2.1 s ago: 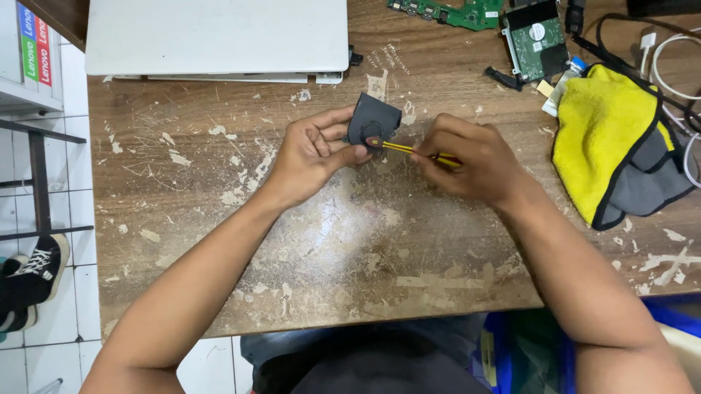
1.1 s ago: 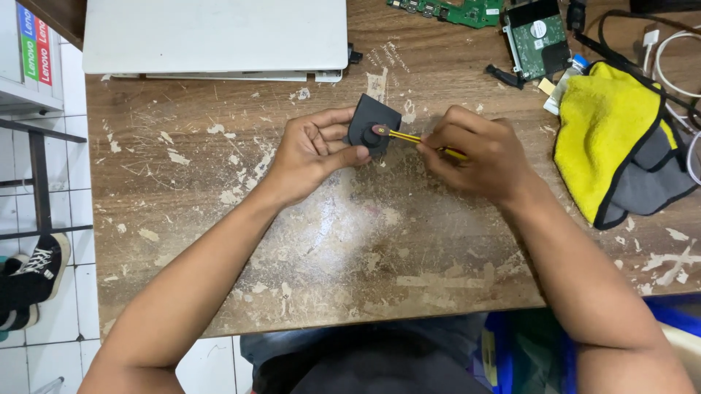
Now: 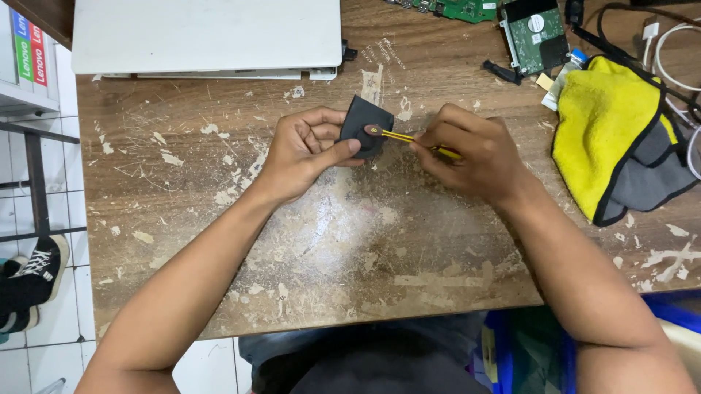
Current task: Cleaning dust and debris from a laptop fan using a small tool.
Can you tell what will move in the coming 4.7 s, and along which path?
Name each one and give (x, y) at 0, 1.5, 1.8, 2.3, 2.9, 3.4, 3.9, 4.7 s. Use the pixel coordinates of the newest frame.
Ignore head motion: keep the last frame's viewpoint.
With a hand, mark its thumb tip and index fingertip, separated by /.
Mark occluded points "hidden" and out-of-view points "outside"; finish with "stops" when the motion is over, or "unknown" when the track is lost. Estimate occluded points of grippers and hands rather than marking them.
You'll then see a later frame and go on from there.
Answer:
black laptop fan: (367, 126) (361, 122) (367, 125) (361, 118) (369, 124) (365, 118) (368, 127) (353, 146)
yellow and red toothbrush: (427, 144) (419, 158) (417, 158) (427, 142) (424, 148) (423, 150) (424, 146) (432, 145)
left hand: (362, 146)/(363, 119) (351, 134)/(349, 126) (351, 132)/(356, 128) (356, 139)/(354, 118) (359, 142)/(361, 119) (354, 135)/(356, 113) (361, 147)/(364, 122) (359, 149)/(361, 114)
right hand: (412, 146)/(423, 150) (407, 158)/(416, 162) (405, 156)/(413, 161) (411, 143)/(422, 148) (408, 147)/(418, 152) (409, 149)/(419, 153) (410, 141)/(420, 149) (415, 144)/(426, 149)

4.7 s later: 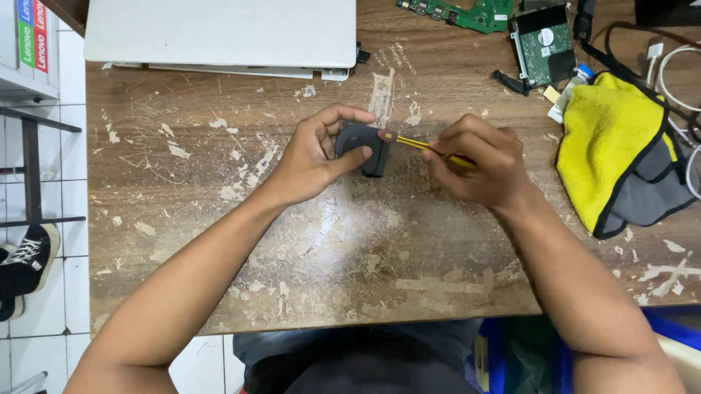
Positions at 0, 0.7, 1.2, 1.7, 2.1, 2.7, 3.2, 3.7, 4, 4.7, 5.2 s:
black laptop fan: (363, 148) (367, 165) (360, 136) (368, 147) (364, 158) (362, 163) (362, 171) (362, 168) (356, 150) (356, 144) (360, 140)
yellow and red toothbrush: (440, 151) (431, 158) (446, 149) (435, 155) (432, 156) (431, 160) (432, 163) (433, 161) (438, 153) stops
left hand: (369, 151)/(372, 116) (368, 166)/(374, 154) (364, 137)/(360, 126) (370, 144)/(363, 131) (374, 159)/(373, 143) (376, 166)/(378, 158) (376, 185)/(374, 190) (377, 170)/(379, 167) (371, 146)/(371, 138) (370, 139)/(366, 131) (365, 137)/(354, 122)

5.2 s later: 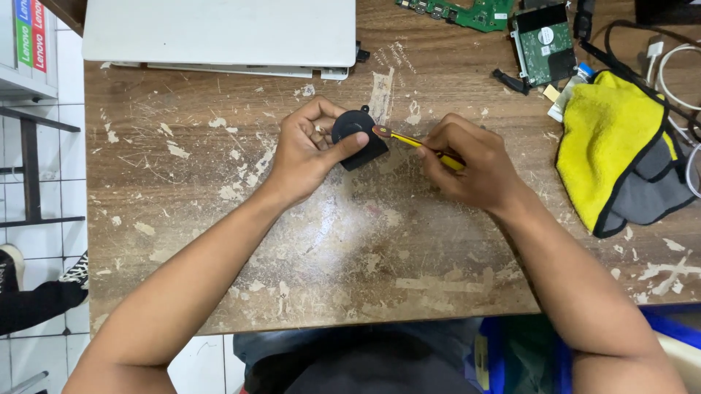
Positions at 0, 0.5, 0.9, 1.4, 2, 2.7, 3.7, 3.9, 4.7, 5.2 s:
black laptop fan: (359, 139) (366, 145) (371, 154) (365, 161) (359, 145) (364, 163) (364, 164) (366, 165) (368, 153) (368, 164)
left hand: (364, 136)/(353, 121) (371, 147)/(355, 123) (374, 158)/(362, 135) (378, 165)/(375, 139) (362, 134)/(348, 119) (375, 161)/(370, 142) (374, 158)/(369, 141) (375, 159)/(369, 141) (367, 145)/(355, 128) (373, 158)/(365, 140)

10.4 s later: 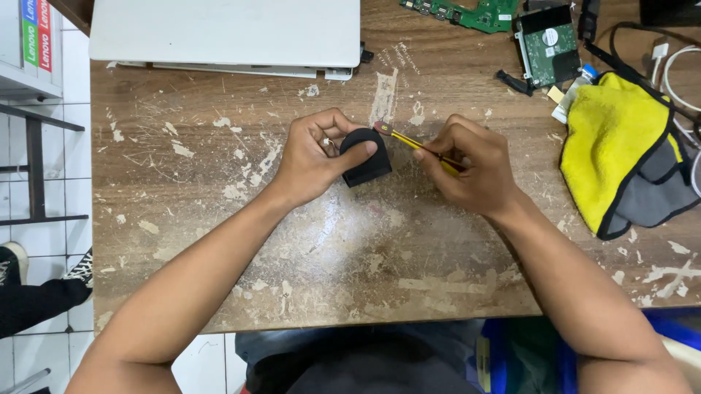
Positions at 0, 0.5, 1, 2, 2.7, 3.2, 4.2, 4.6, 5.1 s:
black laptop fan: (365, 156) (365, 158) (364, 152) (369, 163) (377, 149) (384, 148) (379, 149) (382, 157) (380, 150)
yellow and red toothbrush: (433, 154) (432, 156) (435, 155) (435, 154) (436, 154) (438, 153) (433, 160) (429, 163) (426, 170)
left hand: (371, 147)/(363, 139) (371, 148)/(363, 138) (371, 143)/(363, 133) (378, 159)/(376, 142) (368, 140)/(371, 119) (376, 164)/(379, 117) (374, 167)/(372, 114) (377, 174)/(376, 125) (373, 162)/(371, 117)
right hand: (419, 149)/(430, 153) (418, 151)/(429, 155) (419, 149)/(432, 154) (422, 145)/(434, 152) (423, 146)/(436, 155) (424, 147)/(436, 154) (417, 154)/(430, 161) (414, 163)/(426, 167) (412, 166)/(423, 170)

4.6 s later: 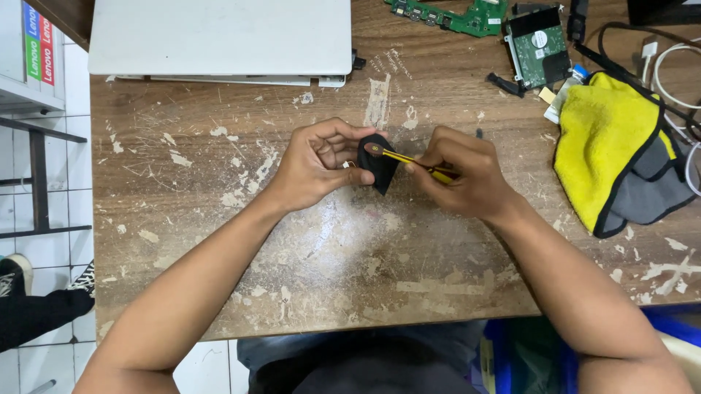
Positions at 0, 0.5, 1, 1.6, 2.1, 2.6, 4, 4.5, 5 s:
black laptop fan: (377, 162) (375, 154) (380, 170) (382, 171) (365, 167) (273, 208) (360, 179) (379, 162) (379, 166)
yellow and red toothbrush: (424, 166) (421, 174) (422, 175) (424, 170) (421, 148) (436, 98) stops
yellow and grey microfiber cloth: (620, 152) (620, 152) (620, 152) (620, 152) (620, 152) (620, 152) (535, 169) (493, 201) (485, 198)
left hand: (372, 178)/(370, 130) (368, 167)/(365, 123) (375, 183)/(377, 136) (377, 183)/(376, 141) (361, 172)/(364, 112) (267, 212)/(255, 174) (374, 171)/(384, 147) (386, 179)/(386, 144) (389, 172)/(387, 165)
right hand: (409, 167)/(421, 171) (406, 170)/(418, 174) (406, 173)/(418, 177) (408, 170)/(419, 171) (411, 157)/(421, 147) (417, 90)/(421, 81) (462, 180)/(452, 161) (413, 183)/(401, 169) (404, 174)/(406, 172)

